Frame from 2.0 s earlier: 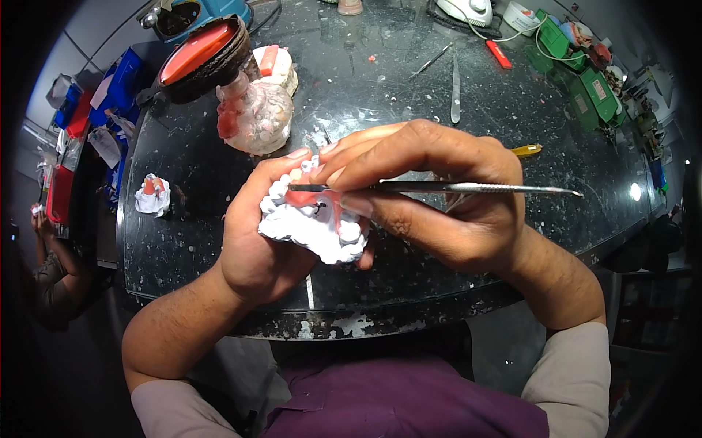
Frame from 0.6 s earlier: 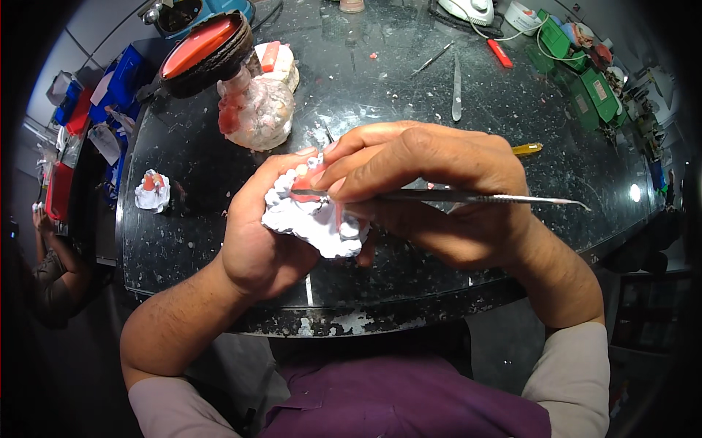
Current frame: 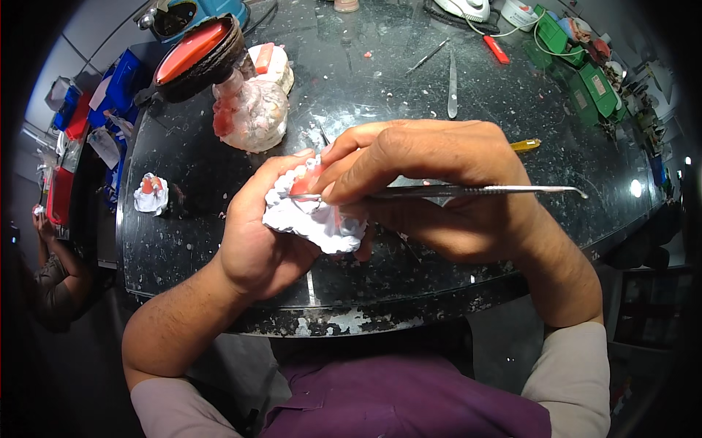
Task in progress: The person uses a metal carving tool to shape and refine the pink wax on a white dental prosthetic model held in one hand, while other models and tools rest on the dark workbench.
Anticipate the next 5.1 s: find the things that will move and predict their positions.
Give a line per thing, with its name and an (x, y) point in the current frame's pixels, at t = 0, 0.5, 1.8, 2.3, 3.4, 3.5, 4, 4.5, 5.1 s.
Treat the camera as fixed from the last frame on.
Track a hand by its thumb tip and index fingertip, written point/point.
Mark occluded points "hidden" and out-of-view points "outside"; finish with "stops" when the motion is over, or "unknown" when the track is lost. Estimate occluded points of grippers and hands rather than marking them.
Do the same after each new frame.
white dental model with pink wax: (313, 209) (316, 165) (253, 156) (259, 157) (272, 141) (282, 136) (280, 155) (283, 171) (268, 171)
double-ended metal wax carver: (438, 191) (461, 126) (436, 189) (440, 164) (484, 133) (525, 121) (478, 39) (443, 139) (427, 169)
left hand: (286, 142)/(354, 158) (253, 129)/(356, 139) (320, 179)/(229, 65) (332, 182)/(237, 72) (329, 172)/(280, 84) (314, 155)/(297, 93) (215, 102)/(321, 151) (227, 116)/(321, 177) (206, 120)/(296, 136)
right hand: (362, 218)/(347, 189) (403, 124)/(388, 98) (382, 191)/(344, 174) (372, 175)/(350, 158) (433, 122)/(390, 115) (479, 95)/(418, 85) (476, 45)/(391, 46) (380, 152)/(354, 124) (373, 184)/(350, 164)

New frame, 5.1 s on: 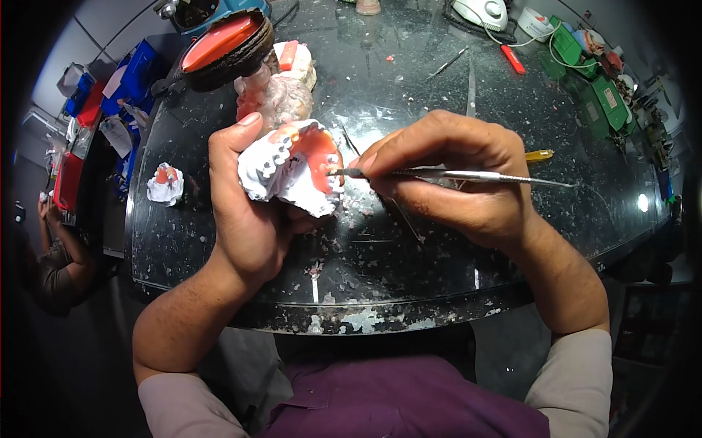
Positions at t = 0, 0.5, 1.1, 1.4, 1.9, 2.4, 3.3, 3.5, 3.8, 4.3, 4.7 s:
double-ended metal wax carver: (452, 174) (454, 175) (458, 185) (465, 178) (463, 181) (455, 187) (452, 200) (454, 189) (451, 193) (450, 199) (450, 193)
left hand: (233, 111)/(322, 134) (244, 115)/(323, 135) (248, 116)/(324, 134) (248, 121)/(322, 137) (242, 116)/(314, 134) (243, 122)/(316, 138) (249, 124)/(327, 147) (250, 123)/(328, 148) (256, 127)/(326, 147) (250, 124)/(333, 154) (256, 120)/(342, 156)
right hand: (399, 185)/(379, 164) (380, 199)/(372, 181) (383, 204)/(372, 190) (386, 210)/(375, 193) (385, 198)/(381, 179) (379, 201)/(378, 180) (378, 202)/(382, 183) (379, 198)/(379, 178) (377, 203)/(377, 189) (375, 201)/(384, 180) (377, 202)/(385, 185)

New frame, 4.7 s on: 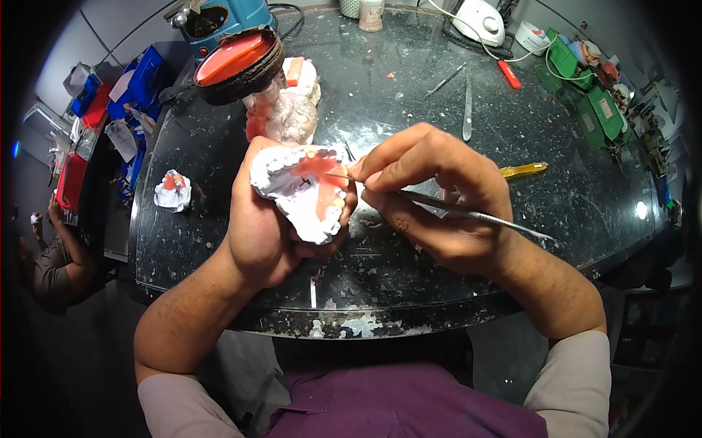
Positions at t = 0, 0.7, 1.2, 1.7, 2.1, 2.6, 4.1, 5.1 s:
white dental model with pink wax: (303, 189) (311, 195) (309, 194) (307, 193) (303, 193) (307, 175) (304, 149) (309, 156)
double-ended metal wax carver: (442, 204) (442, 201) (442, 198) (437, 211) (438, 212) (506, 171) (438, 204) (444, 197)
left hand: (263, 134)/(343, 169) (280, 139)/(339, 186) (273, 136)/(340, 180) (267, 138)/(332, 174) (265, 138)/(339, 183) (267, 128)/(344, 171) (350, 186)/(286, 105) (348, 191)/(316, 122)
right hand: (375, 212)/(382, 196) (377, 219)/(379, 206) (381, 225)/(381, 210) (383, 222)/(382, 209) (380, 221)/(383, 210) (459, 136)/(435, 99) (391, 200)/(390, 182) (389, 193)/(392, 184)

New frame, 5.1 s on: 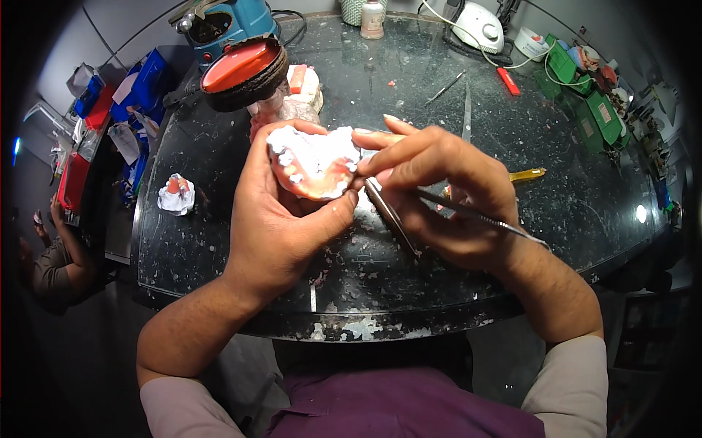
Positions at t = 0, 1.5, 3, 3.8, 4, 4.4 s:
white dental model with pink wax: (314, 162) (322, 174) (315, 169) (310, 171) (306, 172) (301, 175)
double-ended metal wax carver: (445, 204) (443, 215) (450, 210) (446, 225) (444, 226) (435, 237)
left hand: (352, 196)/(322, 129) (357, 203)/(316, 136) (353, 201)/(313, 134) (354, 205)/(309, 128) (352, 207)/(300, 129) (358, 205)/(286, 128)
right hand: (392, 199)/(395, 190) (382, 213)/(381, 196) (388, 202)/(387, 187) (386, 205)/(392, 195) (390, 229)/(388, 214) (380, 226)/(380, 224)

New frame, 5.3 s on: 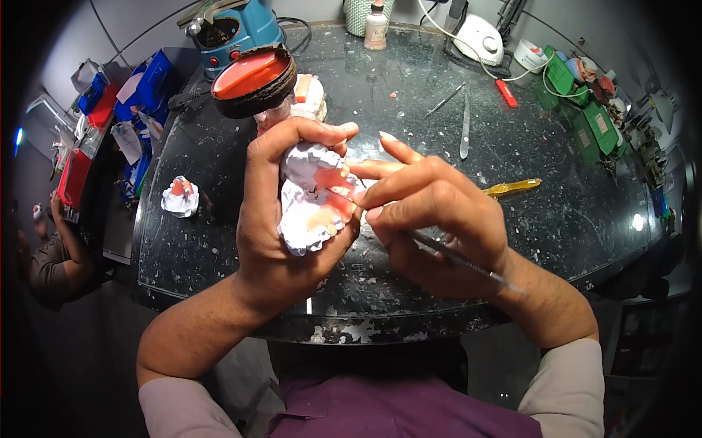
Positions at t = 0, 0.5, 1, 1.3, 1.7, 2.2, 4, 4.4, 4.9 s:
white dental model with pink wax: (316, 197) (310, 193) (311, 185) (313, 182) (316, 178) (327, 180) (332, 188) stops
double-ended metal wax carver: (430, 242) (441, 241) (449, 221) (452, 227) (455, 215) (455, 217) (483, 162) (475, 174) (471, 182)
left hand: (349, 204)/(320, 126) (362, 212)/(314, 113) (364, 216)/(308, 113) (359, 213)/(316, 115) (358, 220)/(338, 119) (360, 220)/(352, 130) (373, 226)/(361, 136) (368, 227)/(361, 142) (360, 228)/(359, 144)
right hand: (380, 232)/(376, 229) (386, 222)/(391, 229) (393, 215)/(405, 215) (400, 218)/(404, 215) (412, 218)/(410, 215) (400, 211)/(400, 205) (415, 173)/(411, 154) (406, 183)/(406, 168) (400, 192)/(393, 177)

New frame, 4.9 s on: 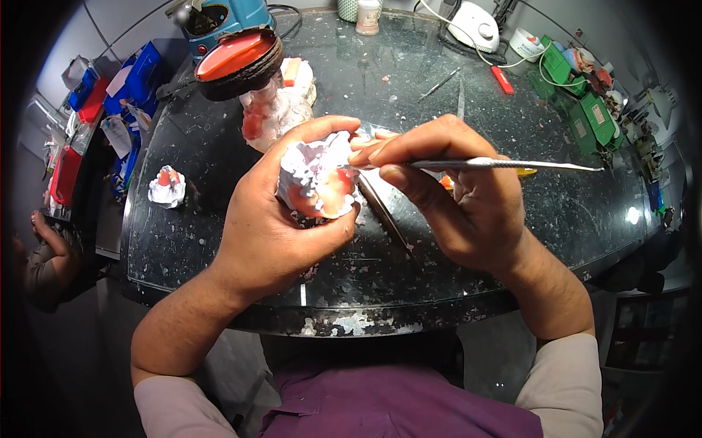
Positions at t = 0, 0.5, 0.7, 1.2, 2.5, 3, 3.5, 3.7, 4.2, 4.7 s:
white dental model with pink wax: (318, 176) (322, 183) (323, 184) (324, 187) (323, 192) (318, 187) (314, 160) (308, 132) (291, 162) (311, 174)
double-ended metal wax carver: (468, 164) (466, 157) (464, 157) (464, 158) (460, 163) (453, 149) (493, 88) (472, 79) (474, 73) (482, 174)
left hand: (351, 214)/(349, 126) (354, 215)/(355, 133) (354, 218)/(358, 135) (357, 221)/(359, 139) (360, 232)/(357, 142) (357, 224)/(352, 134) (352, 201)/(336, 121) (268, 125)/(343, 120) (244, 100)/(345, 121) (261, 112)/(352, 141)
right hand: (393, 175)/(385, 158) (387, 182)/(379, 167) (388, 184)/(380, 170) (387, 187)/(379, 175) (386, 199)/(376, 186) (384, 187)/(376, 171) (482, 77)/(459, 74) (462, 79)/(442, 78) (481, 62)/(441, 64) (413, 174)/(410, 146)

